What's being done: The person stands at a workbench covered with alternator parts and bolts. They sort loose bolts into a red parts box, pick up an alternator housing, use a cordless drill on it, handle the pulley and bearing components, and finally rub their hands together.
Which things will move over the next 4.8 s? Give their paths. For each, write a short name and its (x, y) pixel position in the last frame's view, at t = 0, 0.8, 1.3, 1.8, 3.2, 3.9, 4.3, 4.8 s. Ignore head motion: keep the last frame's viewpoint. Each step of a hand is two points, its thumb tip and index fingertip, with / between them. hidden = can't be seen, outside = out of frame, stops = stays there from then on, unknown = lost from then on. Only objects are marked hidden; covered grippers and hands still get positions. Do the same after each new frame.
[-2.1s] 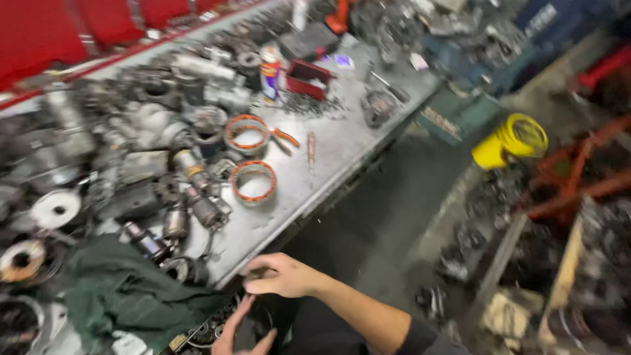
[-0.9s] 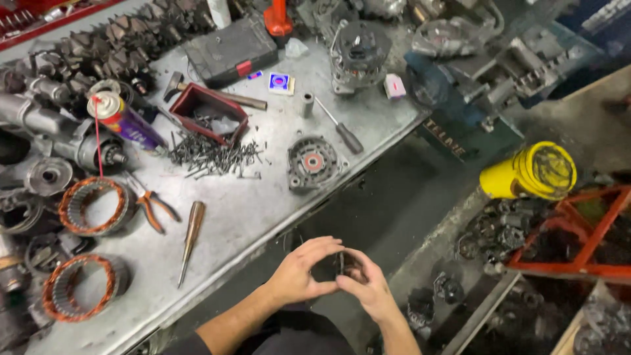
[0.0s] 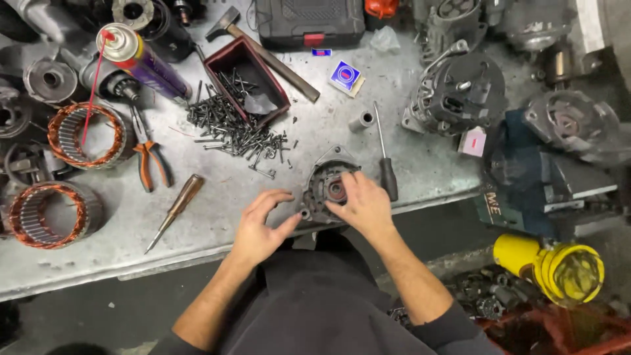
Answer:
small dark bearing retainer plate: hidden hidden hidden (363, 193) (363, 204) (366, 214) (356, 215) (365, 221)
red parts box: (246, 81) (246, 81) (239, 75) (243, 62) stops
pile of loose dark bolts: (235, 130) (235, 130) (235, 130) (224, 121) (221, 113) (218, 112) (223, 110) (227, 109)
left hand: (298, 217)/(290, 197) (300, 212)/(292, 198) (293, 145)/(241, 119) (235, 149)/(210, 119) (259, 126)/(251, 121) (253, 124)/(246, 126) (254, 111)/(255, 113) (252, 108)/(254, 108)
right hand: (328, 203)/(344, 175) (336, 204)/(344, 175) (334, 203)/(350, 173) (342, 195)/(355, 175) (342, 202)/(351, 183) (345, 213)/(355, 197) (335, 215)/(344, 197) (346, 220)/(351, 204)

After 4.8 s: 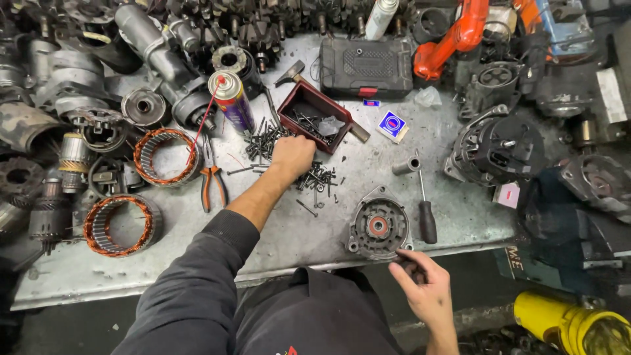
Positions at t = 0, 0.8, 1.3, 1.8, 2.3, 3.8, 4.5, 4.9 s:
small dark bearing retainer plate: (412, 270) (411, 274) (408, 274) (407, 274) (402, 266) (407, 257) (407, 256) (397, 260)
left hand: (306, 154)/(306, 154) (307, 151)/(303, 146) (303, 146)/(302, 147) (294, 144)/(296, 145) (337, 179)/(333, 173) (340, 171)/(337, 166) (376, 243)/(379, 239) (374, 247)/(379, 234)
right hand: (393, 268)/(398, 252) (393, 274)/(399, 258) (389, 274)/(394, 258) (387, 273)/(393, 257) (381, 267)/(389, 249) (388, 250)/(392, 245) (383, 249)/(391, 240) (380, 252)/(384, 240)

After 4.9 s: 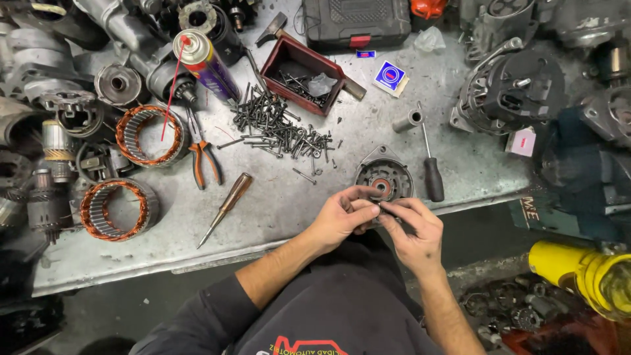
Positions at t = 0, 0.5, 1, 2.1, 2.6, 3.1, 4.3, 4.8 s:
small dark bearing retainer plate: (399, 221) (356, 144) (331, 135) (369, 155) (351, 135) (327, 143) hidden hidden
handful of short screws: (376, 204) (335, 189) (317, 178) (323, 186) (320, 191) (295, 204) (276, 205) (276, 188)
pile of loose dark bolts: (276, 126) (276, 126) (276, 126) (276, 126) (276, 126) (276, 126) (261, 116) (259, 118)
left hand: (375, 209)/(381, 195) (334, 195)/(338, 186) (318, 183)/(321, 175) (325, 190)/(328, 183) (320, 195)/(323, 187) (298, 209)/(299, 200) (277, 208)/(278, 200) (277, 192)/(279, 185)
right hand: (381, 214)/(385, 201) (347, 147)/(350, 138) (328, 140)/(332, 132) (380, 144)/(369, 147) (337, 141)/(339, 120) (325, 151)/(313, 130) (277, 158)/(275, 117) (274, 129)/(277, 113)

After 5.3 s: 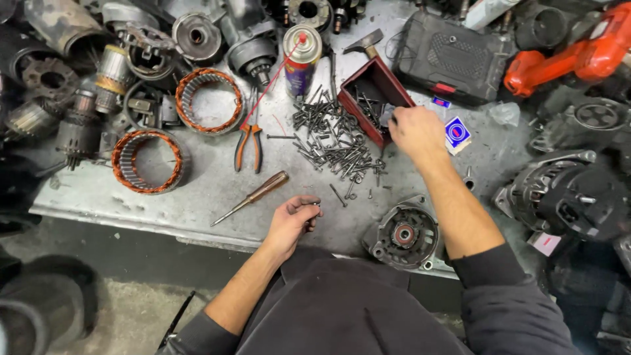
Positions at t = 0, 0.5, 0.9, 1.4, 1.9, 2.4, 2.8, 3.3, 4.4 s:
small dark bearing retainer plate: hidden (412, 121) hidden hidden hidden (417, 126) hidden hidden (429, 181)
small clear plastic bag: (388, 114) (374, 89) stops
handful of short screws: (314, 203) (312, 205) (315, 205) (317, 209) (323, 210) (324, 209) (324, 210) (320, 215) (325, 214)
left hand: (315, 208)/(319, 201) (313, 209)/(315, 202) (316, 209)/(317, 204) (318, 211)/(321, 205) (322, 211)/(326, 207) (324, 212)/(328, 207) (324, 213)/(327, 207) (321, 207)/(326, 204) (333, 220)/(341, 193)
right hand: (389, 122)/(402, 120) (407, 118)/(410, 111) (398, 132)/(399, 126) (409, 121)/(412, 110) (393, 133)/(398, 128) (409, 123)/(412, 115) (399, 126)/(399, 120) (399, 126)/(405, 117) (409, 179)/(415, 169)

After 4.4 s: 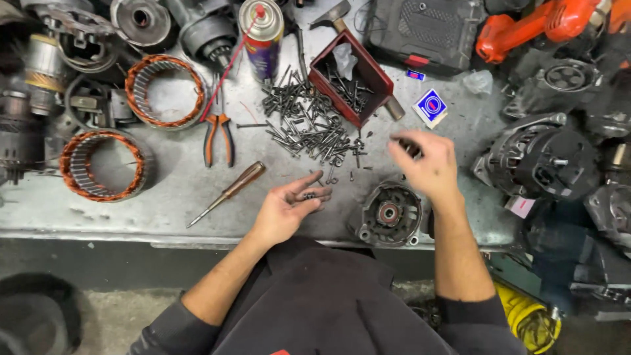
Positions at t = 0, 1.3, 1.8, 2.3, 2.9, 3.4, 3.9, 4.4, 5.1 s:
small dark bearing retainer plate: (409, 148) hidden hidden hidden hidden (367, 243) (350, 228) (427, 256) (465, 284)
handful of short screws: (308, 196) (310, 193) (306, 195) (306, 193) (339, 193) (331, 228) (300, 213) (299, 201) (297, 184)
left hand: (316, 201)/(321, 172) (316, 202)/(324, 182) (314, 201)/(321, 184) (315, 198)/(320, 181) (347, 201)/(353, 174) (337, 235)/(343, 206) (311, 225)/(316, 199) (282, 203)/(298, 185) (398, 213)/(402, 206)
right hand: (389, 148)/(394, 137) (385, 84)/(381, 81) (367, 97)/(368, 88) (368, 99)/(373, 93) (365, 196)/(364, 192) (349, 246)/(358, 227) (338, 231)/(341, 225) (409, 249)/(413, 246) (454, 280)/(454, 269)

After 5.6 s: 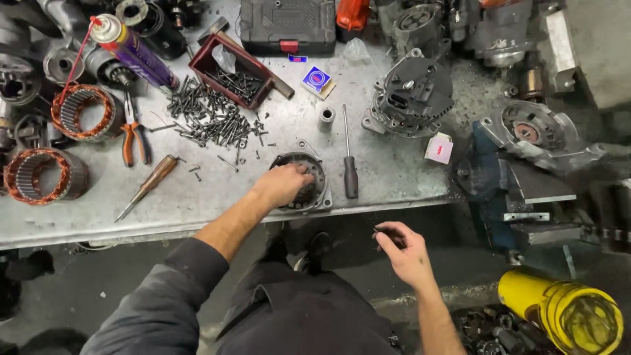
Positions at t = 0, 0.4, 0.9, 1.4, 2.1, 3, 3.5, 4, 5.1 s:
gray alternator housing with red bearing: (300, 182) (303, 178) (302, 174) (268, 115) (208, 138) (186, 187) (110, 233) (162, 224) (216, 250)
small dark bearing retainer plate: (391, 236) (389, 236) (378, 233) (309, 154) (163, 122) hidden hidden hidden hidden
left hand: (298, 188)/(304, 185) (299, 183)/(309, 181) (300, 185)/(314, 177) (239, 101)/(254, 89) (174, 127)/(199, 120) (174, 174)/(190, 164) (152, 204)/(170, 190) (162, 216)/(175, 206) (191, 237)/(208, 229)
right hand: (379, 237)/(377, 229) (378, 236)/(375, 229) (366, 233)/(365, 225) (294, 156)/(288, 141) (149, 128)/(147, 118) (129, 181)/(115, 147) (195, 163)/(189, 150) (200, 169)/(200, 166) (174, 237)/(164, 191)

